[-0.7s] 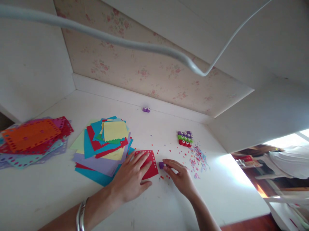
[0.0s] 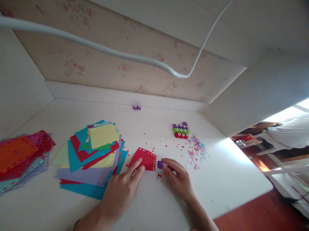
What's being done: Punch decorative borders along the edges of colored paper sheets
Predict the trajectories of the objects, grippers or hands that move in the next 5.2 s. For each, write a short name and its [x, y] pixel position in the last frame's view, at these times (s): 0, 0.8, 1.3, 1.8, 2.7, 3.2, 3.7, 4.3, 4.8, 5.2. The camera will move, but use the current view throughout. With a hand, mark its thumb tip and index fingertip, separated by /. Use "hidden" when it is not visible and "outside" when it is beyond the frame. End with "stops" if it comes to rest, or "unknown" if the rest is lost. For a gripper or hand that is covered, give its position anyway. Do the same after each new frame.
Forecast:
red paper sheet with punched border: [143, 160] [142, 166] [141, 162] [142, 163] [143, 164] [143, 165] [144, 167] [143, 163] [139, 168] [138, 168]
small purple craft punch: [160, 165] [160, 165] [159, 166] [157, 167] [155, 171] [156, 169] [155, 170] stops
left hand: [137, 174]/[144, 169] [138, 161]/[138, 158] [139, 159]/[136, 153] [139, 161]/[138, 156] [139, 163]/[138, 155] [141, 165]/[138, 154] [141, 166]/[139, 155] [141, 169]/[139, 153] [141, 174]/[142, 160] [141, 174]/[143, 162]
right hand: [165, 167]/[161, 162] [166, 168]/[161, 163] [163, 169]/[160, 164] [162, 171]/[157, 166] [158, 176]/[153, 170] [160, 172]/[156, 167] [158, 174]/[155, 169] [157, 175]/[151, 171] [160, 166]/[155, 164] [152, 149]/[150, 148]

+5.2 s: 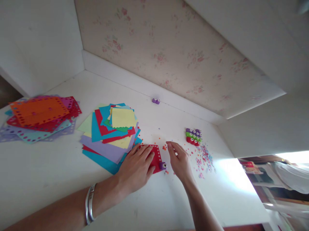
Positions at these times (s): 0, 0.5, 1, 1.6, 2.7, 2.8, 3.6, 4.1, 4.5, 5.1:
red paper sheet with punched border: [152, 158] [150, 158] [151, 158] [150, 158] [153, 159] [152, 159] [153, 159] [153, 159] [153, 151] [153, 150]
small purple craft punch: [163, 166] [162, 166] [162, 166] [161, 166] [162, 167] [162, 167] [168, 166] [173, 161] [177, 159] [177, 159]
left hand: [154, 165]/[157, 154] [154, 164]/[155, 154] [155, 165]/[155, 154] [155, 164]/[156, 155] [154, 166]/[156, 157] [155, 166]/[156, 156] [158, 173]/[158, 157] [158, 172]/[158, 159] [155, 156]/[158, 156] [154, 154]/[158, 146]
right hand: [170, 145]/[166, 143] [164, 146]/[161, 143] [163, 148]/[160, 149] [162, 148]/[161, 152] [164, 150]/[162, 152] [165, 148]/[164, 151] [174, 171]/[169, 165] [177, 164]/[173, 158] [174, 166]/[170, 161] [160, 158]/[158, 152]

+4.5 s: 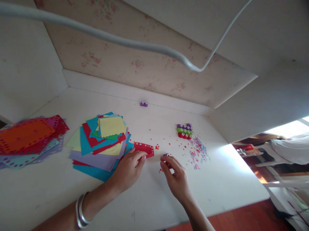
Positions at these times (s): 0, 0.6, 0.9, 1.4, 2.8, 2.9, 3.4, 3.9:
red paper sheet with punched border: [143, 152] [142, 152] [142, 151] [143, 150] [146, 149] [146, 149] [153, 143] [153, 143]
left hand: [145, 157]/[149, 156] [143, 156]/[147, 147] [145, 157]/[148, 149] [147, 158]/[148, 151] [145, 159]/[150, 159] stops
right hand: [164, 163]/[160, 159] [150, 158]/[147, 153] [151, 157]/[148, 153] [153, 159]/[149, 156] [154, 160]/[151, 160] [154, 159]/[151, 159] [155, 157]/[152, 162] [153, 160]/[149, 165]

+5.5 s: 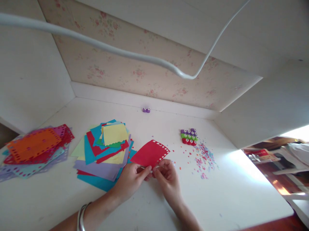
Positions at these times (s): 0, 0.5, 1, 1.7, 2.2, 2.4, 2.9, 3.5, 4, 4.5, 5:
red paper sheet with punched border: [150, 155] [151, 163] [158, 166] [156, 166] [148, 153] [146, 153] [146, 153] [146, 153] [146, 154] [146, 153] [144, 163]
small purple craft punch: [172, 164] [172, 164] [172, 164] [172, 164] [171, 165] [166, 167] [159, 163] [157, 164] [156, 165] [155, 165] [158, 169]
left hand: [153, 166]/[154, 165] [152, 168]/[156, 167] [153, 170]/[156, 170] [154, 169]/[158, 168] [152, 163]/[150, 169] [152, 163]/[150, 160] [152, 164]/[152, 159] [151, 164]/[150, 160] [150, 165]/[150, 167] [151, 164]/[151, 168] [154, 183]/[148, 192]
right hand: [155, 168]/[158, 167] [155, 166]/[153, 169] [155, 168]/[153, 170] [154, 167]/[152, 170] [172, 166]/[169, 158] [168, 166]/[166, 163] [161, 166]/[161, 163] [159, 167]/[160, 164] [158, 170]/[158, 167] [157, 169]/[157, 166] [158, 169]/[155, 166]

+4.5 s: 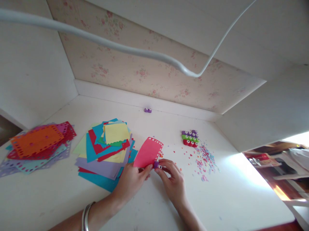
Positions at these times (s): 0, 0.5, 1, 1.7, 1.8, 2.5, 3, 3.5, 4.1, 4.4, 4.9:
red paper sheet with punched border: [148, 153] [145, 163] [145, 163] [144, 163] [144, 164] [144, 164] [145, 165] [147, 164] [147, 159] stops
small purple craft punch: [156, 165] [159, 169] [158, 171] [154, 170] [154, 170] [154, 171] [157, 174] [170, 172] [197, 134] [198, 128] [194, 130]
left hand: [153, 164]/[152, 168] [155, 183]/[149, 192] [149, 175]/[152, 165] [149, 176]/[152, 166] [149, 176]/[152, 166] [149, 177]/[151, 169] [149, 180]/[153, 172] [149, 177]/[153, 170] [146, 173]/[152, 168] stops
right hand: [158, 170]/[158, 166] [159, 169]/[156, 166] [162, 167]/[158, 169] [158, 167]/[155, 169] [158, 167]/[154, 169] [156, 168]/[152, 167] [159, 168]/[154, 166] [173, 169]/[168, 167] [195, 138]/[192, 134] [198, 129]/[195, 127] [194, 128]/[187, 125]

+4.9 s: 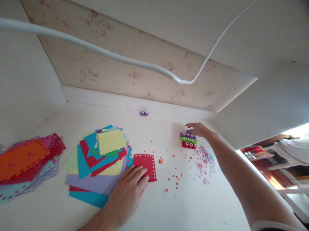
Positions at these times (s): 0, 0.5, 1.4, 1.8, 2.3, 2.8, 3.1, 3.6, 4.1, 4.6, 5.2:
small purple craft punch: [146, 114] [152, 125] [168, 155] [164, 170] [163, 168] stops
left hand: [145, 183]/[151, 178] [145, 182]/[149, 177] [142, 183]/[148, 176] [148, 186]/[155, 179] [150, 183]/[157, 177] [149, 183]/[157, 175] [149, 185]/[156, 177] [149, 186]/[156, 178] [148, 186]/[155, 178] [148, 185]/[155, 177] [150, 185]/[156, 175]

